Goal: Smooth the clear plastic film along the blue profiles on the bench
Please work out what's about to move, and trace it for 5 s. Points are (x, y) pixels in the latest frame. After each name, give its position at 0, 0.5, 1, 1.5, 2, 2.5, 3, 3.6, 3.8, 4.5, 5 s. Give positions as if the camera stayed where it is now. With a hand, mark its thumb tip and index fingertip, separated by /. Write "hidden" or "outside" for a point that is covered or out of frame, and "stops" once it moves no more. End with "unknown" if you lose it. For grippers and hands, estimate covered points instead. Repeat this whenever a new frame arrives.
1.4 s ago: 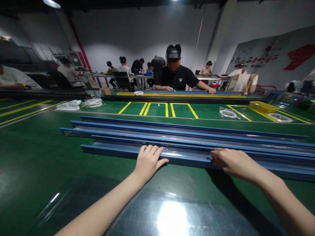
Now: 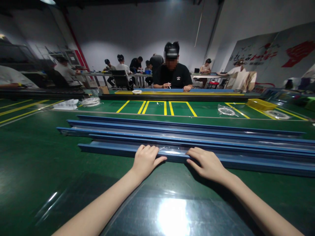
left hand: (166, 158)/(156, 156) (166, 157)/(156, 156) (166, 158)/(157, 154) (166, 158)/(157, 154) (166, 157)/(157, 155) (166, 157)/(157, 155) (166, 157)/(157, 155) (165, 157)/(157, 156) (165, 157)/(157, 156) (165, 157)/(158, 155) (162, 158)/(164, 153)

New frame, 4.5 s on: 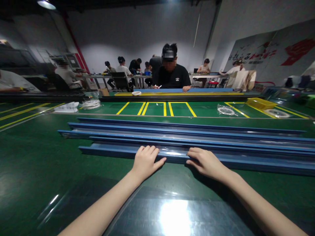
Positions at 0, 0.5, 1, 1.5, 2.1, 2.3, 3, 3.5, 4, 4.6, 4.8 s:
long blue channel profile: (204, 157) (207, 158) (219, 159) (217, 157) (216, 158) (216, 158) (225, 157) stops
left hand: (165, 158)/(158, 156) (162, 159)/(164, 154) (165, 159)/(160, 149) (166, 158)/(160, 150) (160, 157)/(162, 151) (160, 157)/(163, 151) (164, 157)/(162, 149) (165, 158)/(159, 156) (165, 157)/(158, 157) (165, 157)/(158, 156) (164, 157)/(159, 155)
right hand: (187, 161)/(190, 163) (195, 161)/(198, 165) (215, 161)/(216, 165) (191, 161)/(190, 155) (189, 157)/(192, 160) (192, 158)/(195, 160) (212, 158)/(214, 162) (200, 160)/(200, 157) (196, 161)/(190, 154) (190, 159)/(187, 155) (191, 158)/(191, 160)

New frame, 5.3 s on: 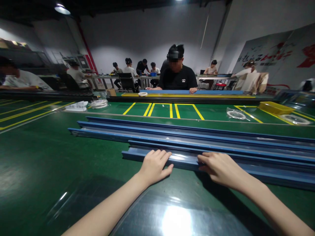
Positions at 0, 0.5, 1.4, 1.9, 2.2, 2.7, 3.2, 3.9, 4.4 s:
long blue channel profile: (236, 167) (238, 167) (241, 170) (233, 169) (226, 167) (226, 167) (226, 167) (228, 169) (252, 172)
left hand: (171, 165)/(171, 155) (172, 163)/(168, 160) (167, 167)/(165, 162) (141, 160)/(144, 156) (137, 158)/(139, 157) (136, 159)/(142, 152) (136, 159)/(140, 151) (139, 154)/(134, 153) (168, 155)/(169, 146)
right hand: (204, 165)/(204, 167) (198, 167)/(199, 167) (196, 168)/(195, 161) (167, 161)/(171, 160) (159, 159)/(165, 161) (159, 161)/(163, 160) (159, 162)/(162, 158) (160, 162)/(162, 158) (176, 158)/(178, 158)

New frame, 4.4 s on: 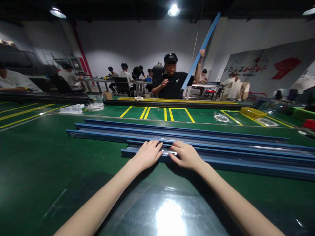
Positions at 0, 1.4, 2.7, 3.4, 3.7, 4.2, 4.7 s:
long blue channel profile: (229, 162) (204, 161) (175, 157) (171, 150) (168, 145) (173, 143) (174, 142)
left hand: (163, 152)/(164, 144) (141, 145)/(140, 143) (147, 148)/(147, 142) (147, 141)/(146, 138) (148, 138)/(147, 135) (147, 134)/(146, 132) (162, 125)/(162, 122)
right hand: (170, 154)/(172, 154) (226, 154)/(224, 157) (187, 150)/(187, 151) (185, 143)/(186, 144) (185, 139)/(185, 140) (182, 136)/(183, 137) (192, 128)/(190, 125)

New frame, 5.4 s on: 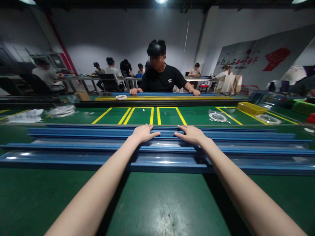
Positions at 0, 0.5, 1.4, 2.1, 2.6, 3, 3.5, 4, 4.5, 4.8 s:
long blue channel profile: (160, 133) (162, 123) (148, 181) (143, 185) (127, 183) (117, 184) (96, 190) (81, 187) (72, 186) (73, 187)
left hand: (160, 133)/(154, 126) (157, 128)/(151, 118) (127, 197)/(122, 162) (121, 200)/(119, 169) (102, 198)/(104, 169) (85, 199)/(94, 172) (161, 207)/(165, 190) (151, 187)/(152, 176) (132, 185)/(136, 173) (132, 187)/(136, 173)
right hand: (175, 133)/(177, 127) (176, 128)/(181, 118) (163, 202)/(179, 173) (151, 209)/(168, 183) (184, 199)/(187, 177) (231, 184)/(228, 179) (199, 181)/(201, 184) (161, 183)/(166, 183) (202, 181)/(199, 176) (212, 191)/(206, 188)

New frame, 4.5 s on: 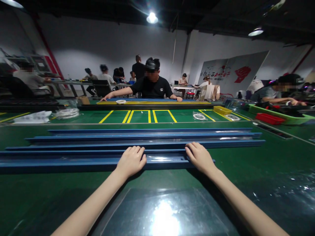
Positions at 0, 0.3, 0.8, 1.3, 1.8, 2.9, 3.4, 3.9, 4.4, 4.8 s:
clear plastic film sheet: hidden (157, 208) (157, 208) (156, 207) (155, 186) (151, 158) (156, 158) stops
left hand: (145, 154)/(145, 150) (145, 155)/(145, 150) (145, 155)/(146, 149) (145, 155)/(146, 148) (161, 177)/(161, 174) (119, 142)/(117, 143) (143, 159)/(144, 148) (129, 159)/(127, 149) (146, 159)/(147, 150) (139, 161)/(141, 150)
right hand: (187, 148)/(185, 148) (191, 147)/(188, 149) (200, 202)/(196, 192) (199, 195)/(199, 195) (200, 171)/(199, 173) (194, 156)/(192, 153) (193, 156)/(191, 153) (199, 153)/(195, 151) (183, 168)/(179, 155) (195, 156)/(192, 150)

